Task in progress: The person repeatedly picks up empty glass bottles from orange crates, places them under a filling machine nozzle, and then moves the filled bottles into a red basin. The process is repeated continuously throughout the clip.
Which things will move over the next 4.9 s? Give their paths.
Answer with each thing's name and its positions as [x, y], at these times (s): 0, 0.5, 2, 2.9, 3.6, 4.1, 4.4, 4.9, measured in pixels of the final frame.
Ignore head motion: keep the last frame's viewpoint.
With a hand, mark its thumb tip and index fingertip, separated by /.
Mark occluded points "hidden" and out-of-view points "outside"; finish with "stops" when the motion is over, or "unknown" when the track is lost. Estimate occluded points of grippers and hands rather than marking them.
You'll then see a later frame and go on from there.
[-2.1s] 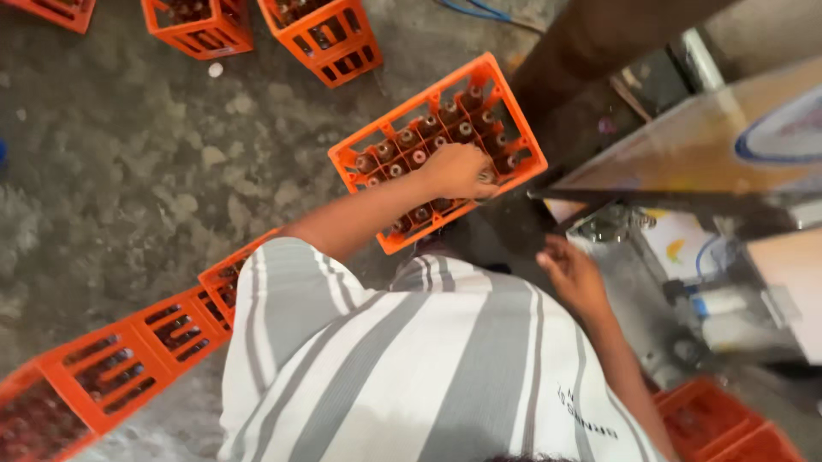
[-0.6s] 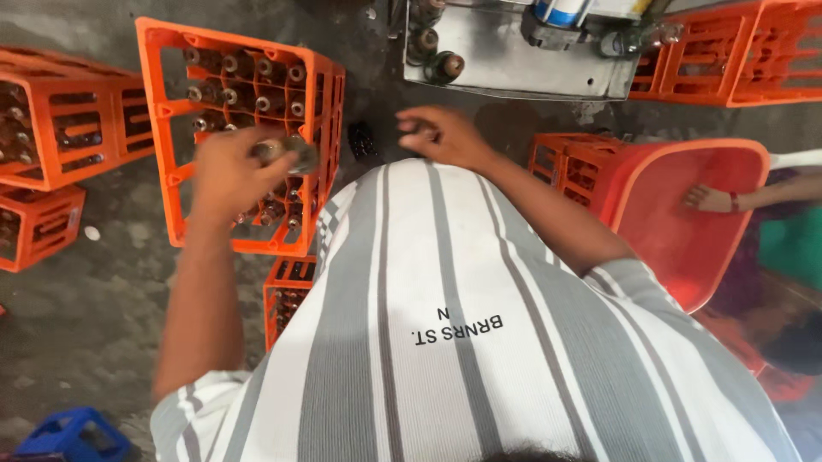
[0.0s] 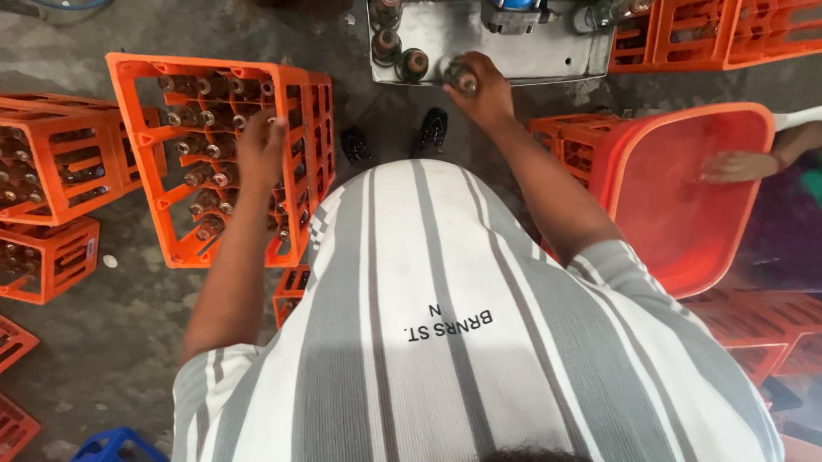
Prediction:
clear glass bottle: [460, 77] [448, 62] [500, 68] [635, 52] [581, 68] [521, 69] [461, 59] [461, 48]
left hand: [286, 117]/[281, 109] [285, 157]/[267, 154] [289, 170]/[271, 160] [307, 149]/[263, 138] [348, 161]/[313, 143] [388, 155]/[380, 145] [459, 31]/outside outside
right hand: [440, 86]/[457, 54] [424, 72]/[437, 41] [481, 55]/[501, 36] [602, 28]/[640, 6] [551, 62]/[570, 39] [476, 74]/[486, 44] [428, 71]/[437, 31] unknown

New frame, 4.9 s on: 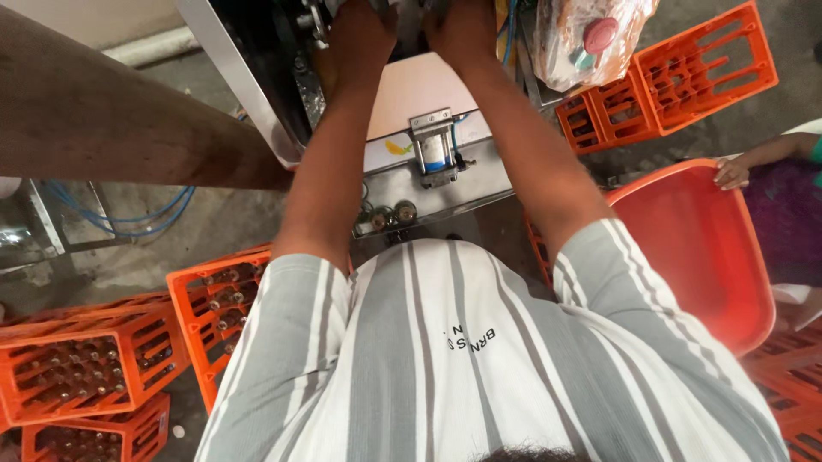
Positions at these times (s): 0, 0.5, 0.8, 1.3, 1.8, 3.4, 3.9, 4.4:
clear glass bottle: [405, 213] [405, 213] hidden hidden hidden [446, 56] hidden hidden
clear glass bottle: [372, 10] outside [402, 64] [638, 249] [661, 225] hidden hidden hidden
clear glass bottle: hidden outside [485, 79] [633, 275] [667, 244] hidden hidden hidden
left hand: outside outside [403, 122]/[382, 86] [653, 246]/[633, 258] [643, 243]/[641, 221] [396, 208]/[373, 189] [392, 218]/[378, 209] [381, 212]/[371, 200]

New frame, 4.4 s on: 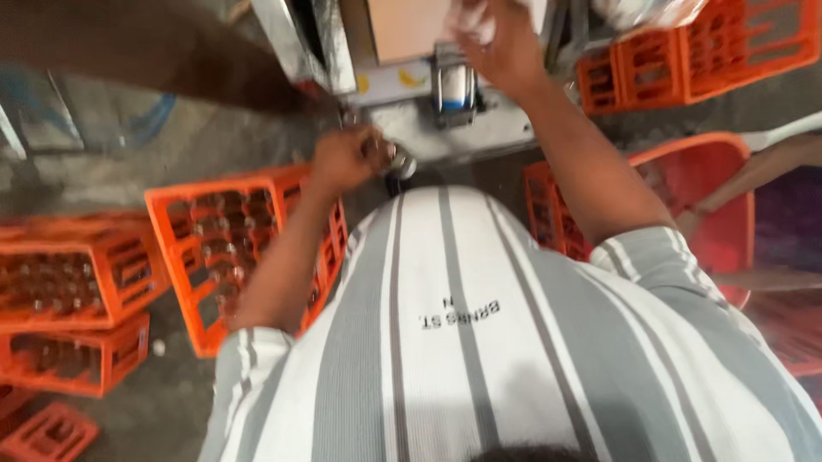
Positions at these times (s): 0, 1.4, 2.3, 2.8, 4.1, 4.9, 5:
clear glass bottle: hidden hidden hidden [248, 275] hidden [382, 124] [382, 124]
clear glass bottle: hidden hidden hidden hidden [278, 295] [363, 215] [391, 191]
left hand: [392, 152]/[381, 137] [379, 162]/[370, 144] [324, 245]/[311, 240] [255, 251]/[239, 259] [292, 281]/[269, 281] [368, 221]/[354, 201] [379, 212]/[361, 181]

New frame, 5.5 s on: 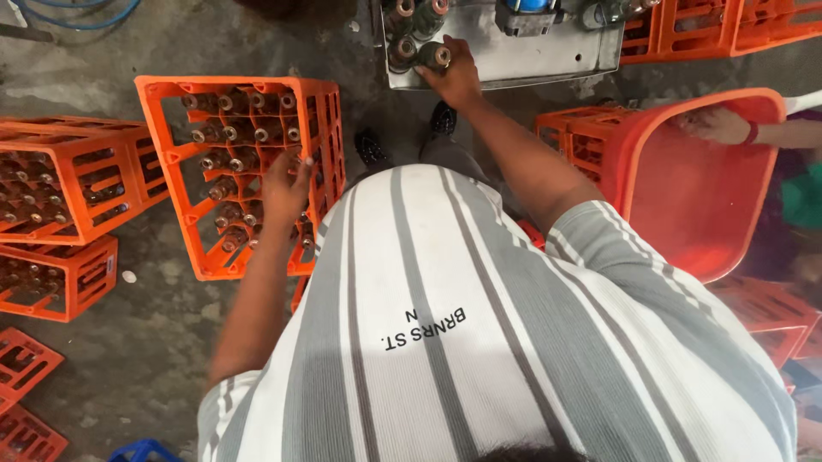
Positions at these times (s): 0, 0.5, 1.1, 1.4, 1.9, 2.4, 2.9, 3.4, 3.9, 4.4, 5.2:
clear glass bottle: [429, 17] [429, 17] [425, 23] [431, 16] [413, 63] [432, 69] stops
clear glass bottle: [434, 56] [436, 54] [441, 52] [472, 48] [430, 14] stops
left hand: [311, 158]/[299, 148] [297, 184]/[286, 183] [430, 49]/[420, 10] [453, 11]/[452, 7] [442, 72]/[444, 55] [419, 62]/[408, 21] [414, 80]/[416, 53] [382, 118]/[377, 102] [517, 17]/outside outside outside
right hand: [409, 61]/[440, 16] [417, 80]/[453, 23] [414, 50]/[431, 22] [461, 33]/[484, 16] [407, 12]/outside [413, 83]/[427, 34] [415, 77]/[425, 37] [448, 116]/[452, 106] [561, 61]/[553, 46] outside outside

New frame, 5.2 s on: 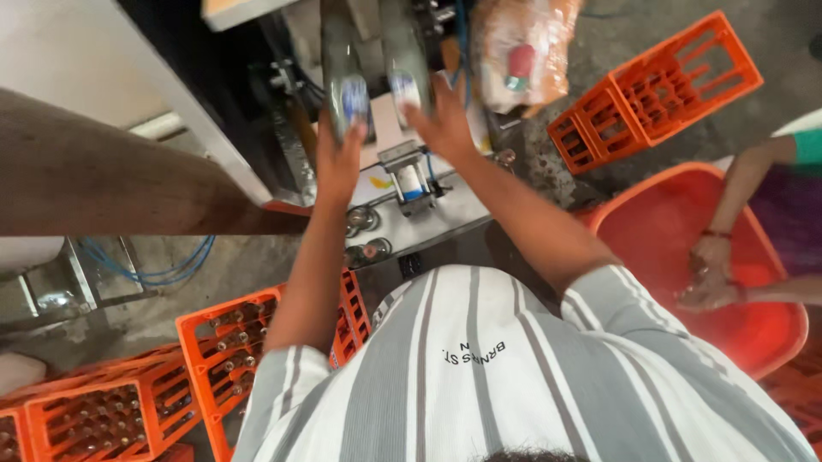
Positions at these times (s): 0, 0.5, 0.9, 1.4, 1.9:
clear glass bottle: [405, 64] [632, 286] [644, 296] [659, 254] [659, 254]
clear glass bottle: [344, 74] [592, 257] [624, 250] [635, 231] [635, 231]
left hand: [362, 125]/[341, 98] [575, 289]/[585, 254] [652, 261]/[623, 260] [553, 280]/[548, 259] [377, 248]/[356, 234]
right hand: [404, 106]/[425, 68] [616, 311]/[651, 291] [644, 286]/[658, 299] [612, 267]/[615, 258] [489, 247]/[487, 238]

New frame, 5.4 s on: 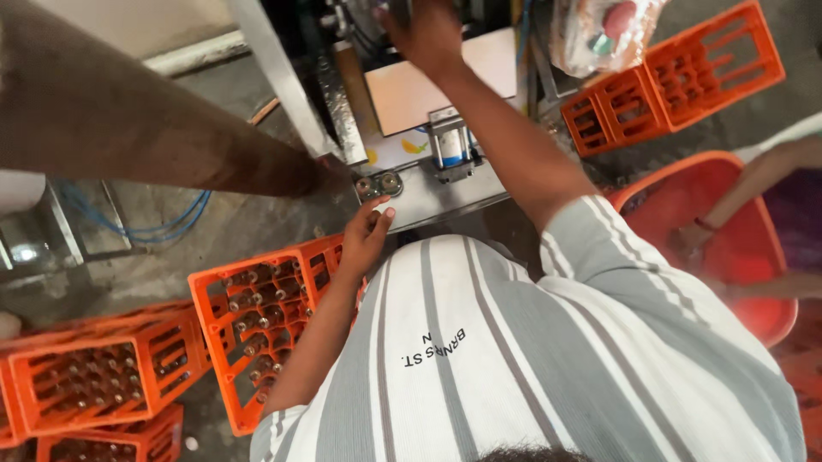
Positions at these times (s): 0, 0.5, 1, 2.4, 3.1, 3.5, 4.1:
clear glass bottle: hidden hidden hidden [292, 368] [391, 241] [398, 205] [389, 211]
clear glass bottle: hidden hidden hidden hidden [248, 412] [257, 410] [278, 398]
left hand: [390, 214]/[388, 201] [440, 208]/[439, 196] [409, 265]/[407, 245] [285, 345]/[281, 360] [390, 252]/[378, 236] [296, 381]/[277, 378] [295, 391]/[288, 406]

